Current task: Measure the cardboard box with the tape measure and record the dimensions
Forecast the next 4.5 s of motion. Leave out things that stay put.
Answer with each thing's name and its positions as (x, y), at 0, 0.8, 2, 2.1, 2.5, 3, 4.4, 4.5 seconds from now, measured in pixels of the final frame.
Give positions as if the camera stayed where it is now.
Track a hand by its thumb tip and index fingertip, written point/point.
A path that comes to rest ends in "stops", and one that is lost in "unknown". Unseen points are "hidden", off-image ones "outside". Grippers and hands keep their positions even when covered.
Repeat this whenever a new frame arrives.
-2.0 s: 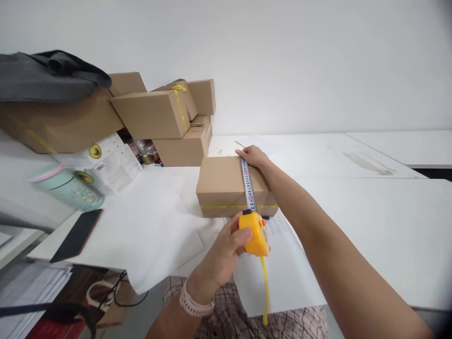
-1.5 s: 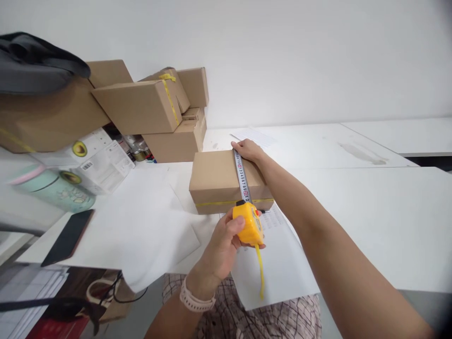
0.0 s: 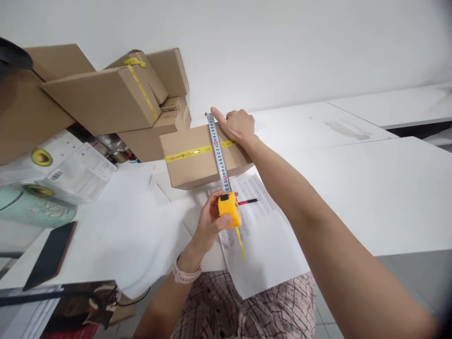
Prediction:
cardboard box with yellow tape stripe: (205, 155) (207, 154) (214, 163) stops
yellow tape measure: (229, 209) (245, 221) (242, 257) (240, 266) (243, 260) (243, 254) (217, 213) (217, 213)
red and black pen: (245, 202) (245, 202) (245, 202) (245, 202) (245, 202) (245, 202) (277, 212) (276, 215)
left hand: (233, 214)/(227, 194) (251, 230)/(240, 204) (248, 285)/(238, 238) (248, 287)/(239, 239) (249, 283)/(224, 222) (248, 282)/(234, 230) (260, 259)/(257, 235) (265, 263)/(262, 239)
right hand: (212, 107)/(219, 121) (209, 113)/(220, 120) (266, 142)/(247, 140) (258, 142)/(248, 138) (249, 216)/(256, 217) (257, 201)/(254, 205) (258, 219)/(258, 217) (256, 219)/(258, 216)

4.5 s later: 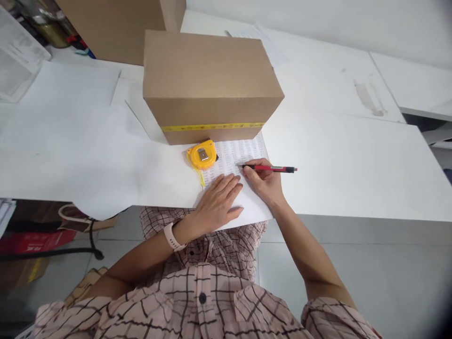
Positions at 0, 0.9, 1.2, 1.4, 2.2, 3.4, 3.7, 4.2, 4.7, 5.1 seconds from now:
yellow tape measure: (203, 155) (203, 155) (203, 155) (203, 155) (203, 155) (203, 155) (203, 155) (203, 155) (219, 168) (217, 164)
red and black pen: (268, 169) (266, 173) (267, 173) (266, 172) (270, 171) (271, 170) (271, 170) (266, 175) (253, 180) (257, 179)
right hand: (245, 168)/(247, 167) (244, 171)/(250, 178) (244, 171)/(251, 178) (244, 171)/(251, 178) (247, 170)/(253, 177) (248, 170)/(253, 176) (248, 170)/(254, 176) (267, 171)/(259, 159) (260, 164)/(252, 157) (237, 142)/(245, 159)

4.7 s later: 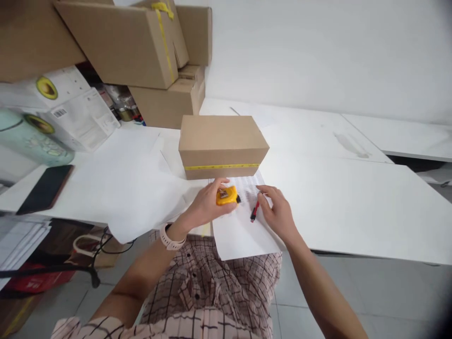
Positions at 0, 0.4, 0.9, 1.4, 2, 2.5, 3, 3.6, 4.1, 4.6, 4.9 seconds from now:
yellow tape measure: (227, 196) (225, 190) (161, 120) (165, 125) (199, 117) (166, 119) (163, 124) (162, 122) (165, 125) (228, 212) (250, 203)
left hand: (233, 201)/(230, 182) (228, 194)/(226, 176) (161, 107)/(163, 113) (168, 111)/(169, 117) (200, 101)/(196, 102) unknown
right hand: (260, 194)/(254, 188) (239, 175)/(246, 188) (265, 110)/(264, 122) unknown

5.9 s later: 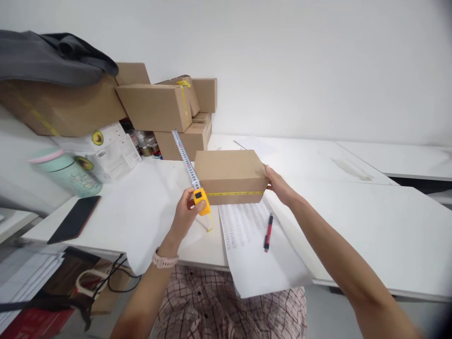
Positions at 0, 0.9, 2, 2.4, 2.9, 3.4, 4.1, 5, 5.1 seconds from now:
cardboard box with yellow tape stripe: (230, 176) (223, 164) (223, 165) (223, 165) (223, 165) (219, 184) (220, 179) stops
yellow tape measure: (201, 201) (230, 207) (224, 251) (227, 252) (229, 256) (231, 266) (237, 263) (232, 224) (232, 224)
red and black pen: (268, 233) (268, 233) (268, 233) (268, 233) (268, 233) (268, 233) (268, 233) (280, 235) (288, 235)
left hand: (205, 201)/(200, 191) (237, 204)/(235, 190) (224, 247)/(228, 231) (226, 246)/(230, 234) (232, 261)/(233, 240) (236, 283)/(230, 247) (243, 282)/(230, 234) (251, 259)/(255, 244) (252, 259)/(255, 245)
right hand: (266, 164)/(255, 164) (247, 138)/(245, 145) (231, 139)/(243, 149) (232, 139)/(242, 149) (236, 136)/(243, 149) (239, 168)/(244, 169) (264, 240)/(267, 256) (278, 236)/(276, 229) (276, 231)/(281, 232)

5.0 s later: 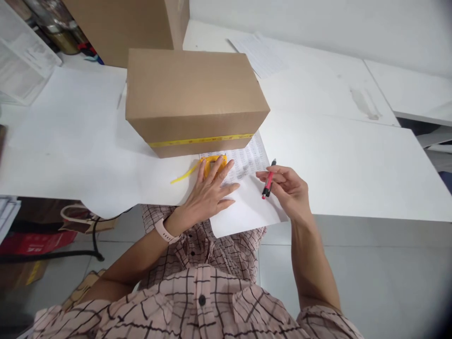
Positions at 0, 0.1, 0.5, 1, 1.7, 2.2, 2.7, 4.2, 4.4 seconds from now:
red and black pen: (269, 179) (279, 178) (272, 183) (270, 181) (268, 181) (268, 181) stops
right hand: (267, 180)/(267, 172) (267, 176)/(272, 175) (247, 173)/(248, 179) (244, 175)/(253, 186) (243, 175)/(252, 187) (244, 175)/(252, 186) stops

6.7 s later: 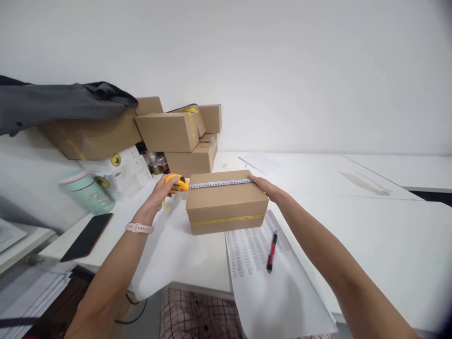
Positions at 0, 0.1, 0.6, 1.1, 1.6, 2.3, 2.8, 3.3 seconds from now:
cardboard box with yellow tape stripe: (227, 202) (227, 202) (227, 202) (227, 202) (227, 202) (227, 202) (237, 198) (231, 187)
yellow tape measure: (178, 184) (178, 185) (177, 186) (236, 263) (247, 242) (184, 240) (194, 204) (247, 252)
left hand: (181, 177)/(178, 178) (180, 177)/(179, 179) (179, 185)/(176, 179) (240, 254)/(242, 247) (245, 219)/(251, 226) (195, 235)/(184, 224) (199, 197)/(193, 194) (260, 250)/(251, 236)
right hand: (247, 175)/(247, 185) (247, 175)/(248, 186) (252, 170)/(263, 178) (223, 166)/(232, 170) (234, 181)/(235, 181) (273, 167)/(260, 171) (258, 165)/(262, 178) (242, 151)/(244, 169)

